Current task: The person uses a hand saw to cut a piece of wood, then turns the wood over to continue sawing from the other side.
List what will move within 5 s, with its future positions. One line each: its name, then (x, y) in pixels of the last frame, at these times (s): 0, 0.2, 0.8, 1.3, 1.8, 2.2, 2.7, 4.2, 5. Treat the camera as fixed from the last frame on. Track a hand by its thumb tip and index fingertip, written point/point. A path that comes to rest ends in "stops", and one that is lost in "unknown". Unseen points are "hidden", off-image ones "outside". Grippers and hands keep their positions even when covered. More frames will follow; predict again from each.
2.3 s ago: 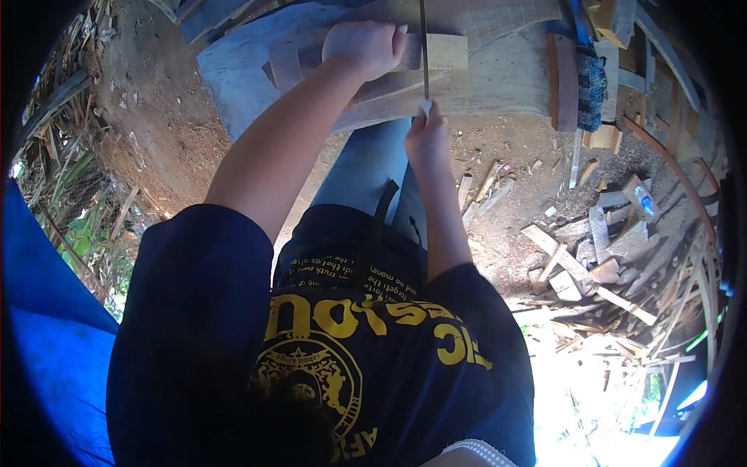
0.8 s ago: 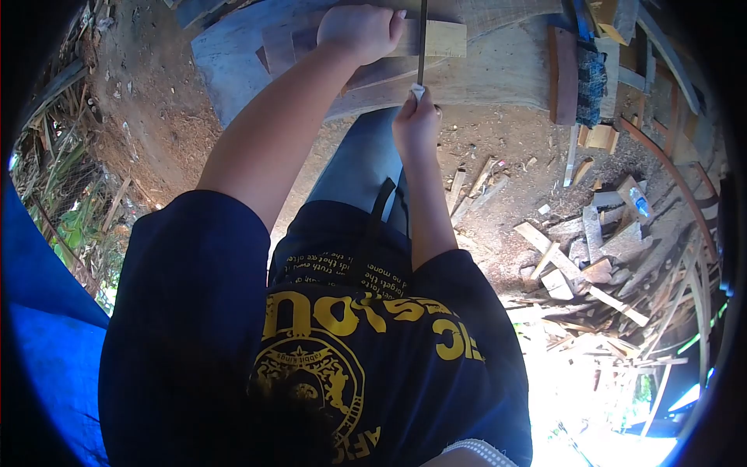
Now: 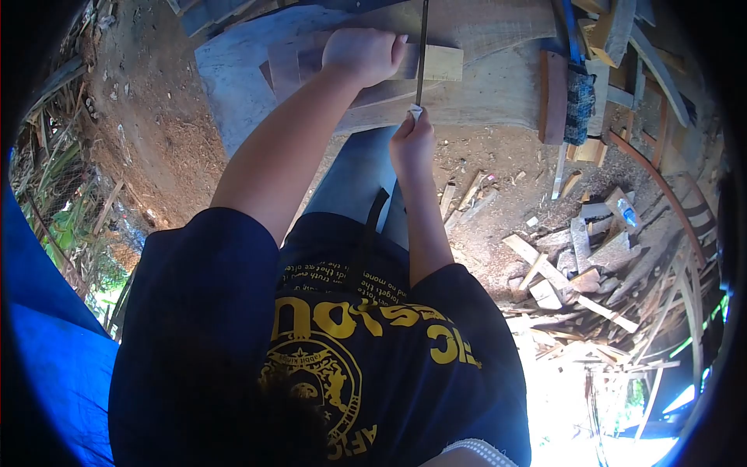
saw blade with white wrapped handle: (420, 70) (421, 98) (421, 100) (421, 96) (416, 84) (417, 68) (420, 75) (424, 96) (437, 88)
right hand: (407, 117)/(408, 115) (414, 143)/(416, 138) (415, 146)/(417, 140) (416, 140)/(415, 138) (415, 125)/(415, 118) (418, 110)/(419, 105) (415, 115)/(414, 111) (416, 134)/(416, 133) (429, 126)/(433, 122)

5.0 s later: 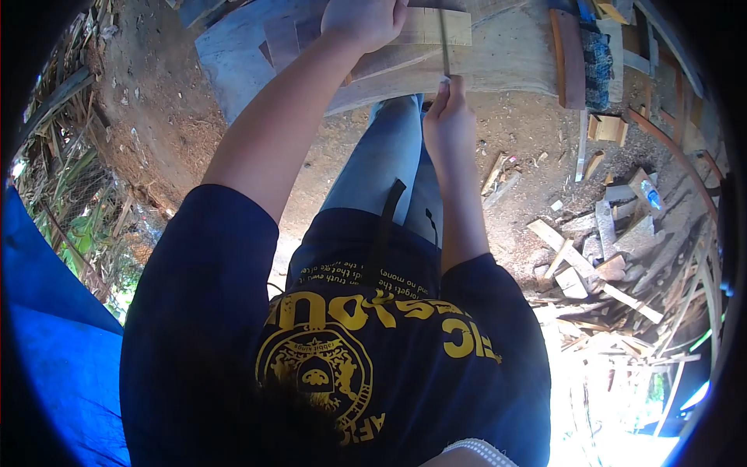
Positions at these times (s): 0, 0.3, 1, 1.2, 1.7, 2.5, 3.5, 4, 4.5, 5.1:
light wooden plank piece: (394, 27) (394, 26) (394, 26) (392, 24) (393, 23) (414, 23) (396, 19) stops
saw blade with white wrapped handle: (445, 49) (434, 49) (434, 33) (433, 48) (430, 60) (460, 81) (522, 13) stops
saw blade with dark cloth handle: (591, 27) (591, 27) (591, 27) (591, 27) (591, 27) (591, 27) (575, 19) (583, 57) (440, 32) (440, 54)
left hand: (406, 2)/(381, 16) (405, 2)/(380, 17) (402, 2)/(382, 20) outside/(384, 17) (405, 1)/(382, 19) (430, 3)/(404, 17) outside/(380, 12) stops
right hand: (440, 85)/(444, 83) (449, 86)/(442, 87) (435, 76)/(441, 76) (435, 99)/(437, 96) (428, 115)/(433, 114) (464, 144)/(470, 145) (583, 58)/(601, 65) (577, 115)/(587, 105) (441, 94)/(461, 73) (444, 120)/(462, 102)

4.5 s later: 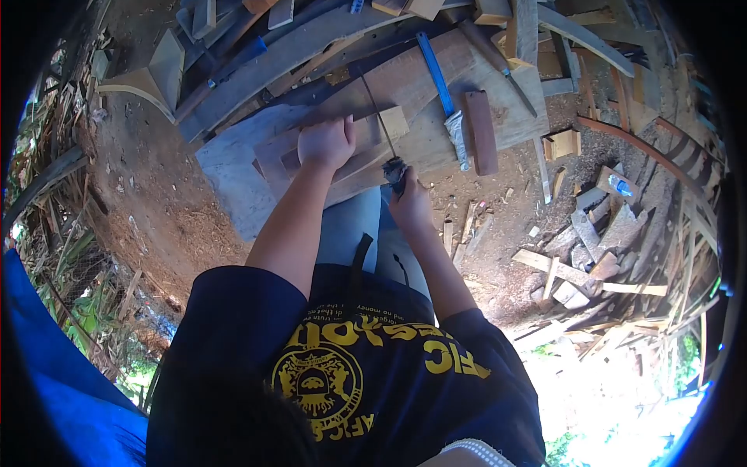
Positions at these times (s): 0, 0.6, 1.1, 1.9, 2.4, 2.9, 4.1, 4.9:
saw blade with dark cloth handle: (385, 135) (387, 156) (381, 152) (380, 151) (379, 144) (376, 134) (377, 139) (381, 146)
right hand: (393, 189)/(405, 168) (398, 210)/(409, 191) (390, 208)/(403, 187) (391, 208)/(400, 187) (389, 198)/(396, 178) (384, 184)/(392, 163) (390, 190)/(392, 173) (389, 197)/(394, 178)

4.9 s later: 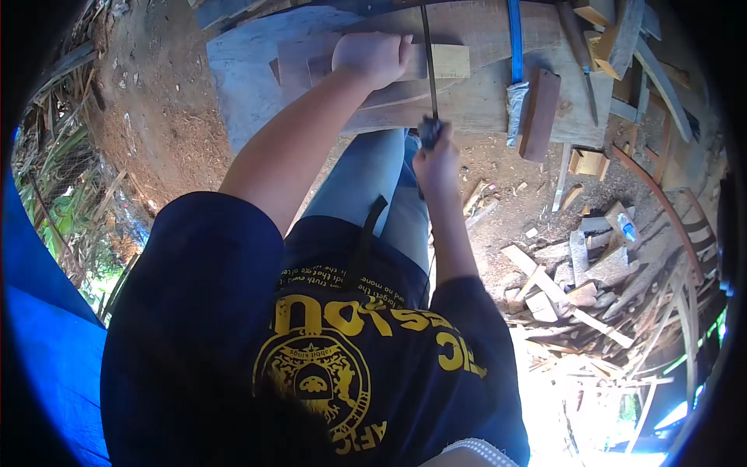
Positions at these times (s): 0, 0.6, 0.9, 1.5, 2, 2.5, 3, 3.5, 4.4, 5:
light wooden plank piece: (394, 61) (396, 61) (395, 61) (396, 61) (398, 62) (397, 61) (396, 63) (399, 53) (398, 60) (403, 47)
saw blade with dark cloth handle: (432, 84) (430, 57) (430, 69) (433, 95) (432, 99) (412, 107) (462, 195) (496, 180) (434, 111) (439, 103)
left hand: (407, 41)/(387, 60) (407, 41)/(387, 57) (404, 42)/(385, 61) (405, 40)/(387, 60) (408, 40)/(385, 58) (406, 42)/(385, 62) (407, 43)/(385, 61) (421, 60)/(401, 46) (406, 97)/(395, 49) (402, 59)/(406, 34)
right hand: (423, 144)/(435, 124) (417, 114)/(430, 96) (419, 121)/(432, 104) (424, 147)/(434, 135) (425, 156)/(436, 140) (399, 157)/(415, 129) (443, 242)/(455, 229) (474, 222)/(484, 213) (419, 167)/(439, 143) (424, 165)/(445, 141)

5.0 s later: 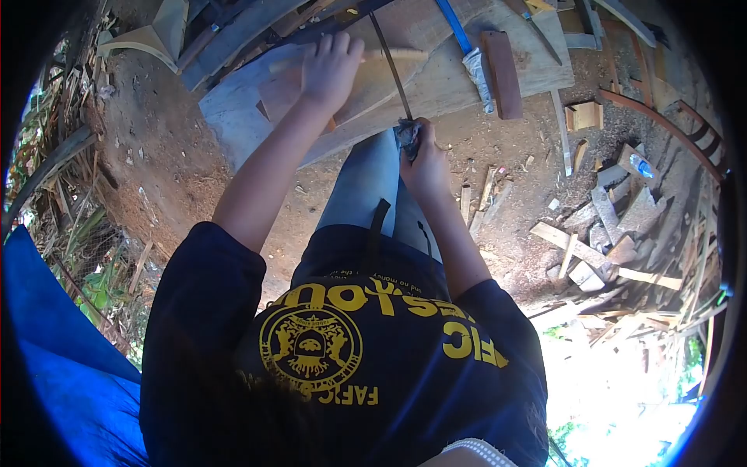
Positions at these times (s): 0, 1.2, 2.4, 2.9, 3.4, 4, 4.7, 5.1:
light wooden plank piece: (356, 56) (352, 64) (349, 64) (352, 59) (356, 52) (345, 116) (340, 74) (355, 75)
saw blade with dark cloth handle: (402, 91) (385, 87) (385, 93) (391, 72) (404, 94) (400, 125) (408, 97) (443, 102)
left hand: (359, 67)/(354, 44) (360, 80)/(346, 54) (352, 81)/(344, 56) (357, 62)/(343, 43) (356, 58)/(340, 37) (347, 134)/(343, 104) (354, 87)/(346, 62) (365, 92)/(366, 93)
right hand: (407, 149)/(418, 121) (381, 144)/(395, 116) (378, 147)/(391, 125) (383, 125)/(399, 99) (412, 153)/(423, 123) (408, 186)/(419, 157) (408, 160)/(422, 130) (424, 157)/(443, 133)

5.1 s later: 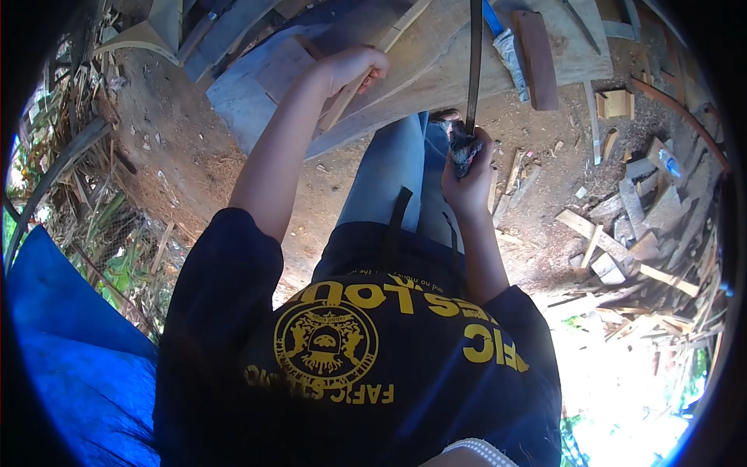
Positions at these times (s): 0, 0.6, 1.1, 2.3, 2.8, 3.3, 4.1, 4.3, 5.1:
light wooden plank piece: (371, 58) (363, 39) (360, 41) stops
saw blade with dark cloth handle: (473, 91) (412, 72) (405, 72) (412, 72) (396, 43) (403, 53) (408, 65) (395, 42) (398, 50)
left hand: (383, 78)/(385, 78) (370, 60)/(348, 37) (370, 58)/(346, 35) (355, 60)/(343, 34) stops
right hand: (450, 152)/(472, 127) (414, 125)/(428, 101) (412, 131)/(422, 102) (425, 131)/(428, 110) (409, 95)/(411, 73) (410, 112)/(416, 84) (412, 125)/(419, 99) (400, 97)/(406, 68) (403, 111)/(411, 85)

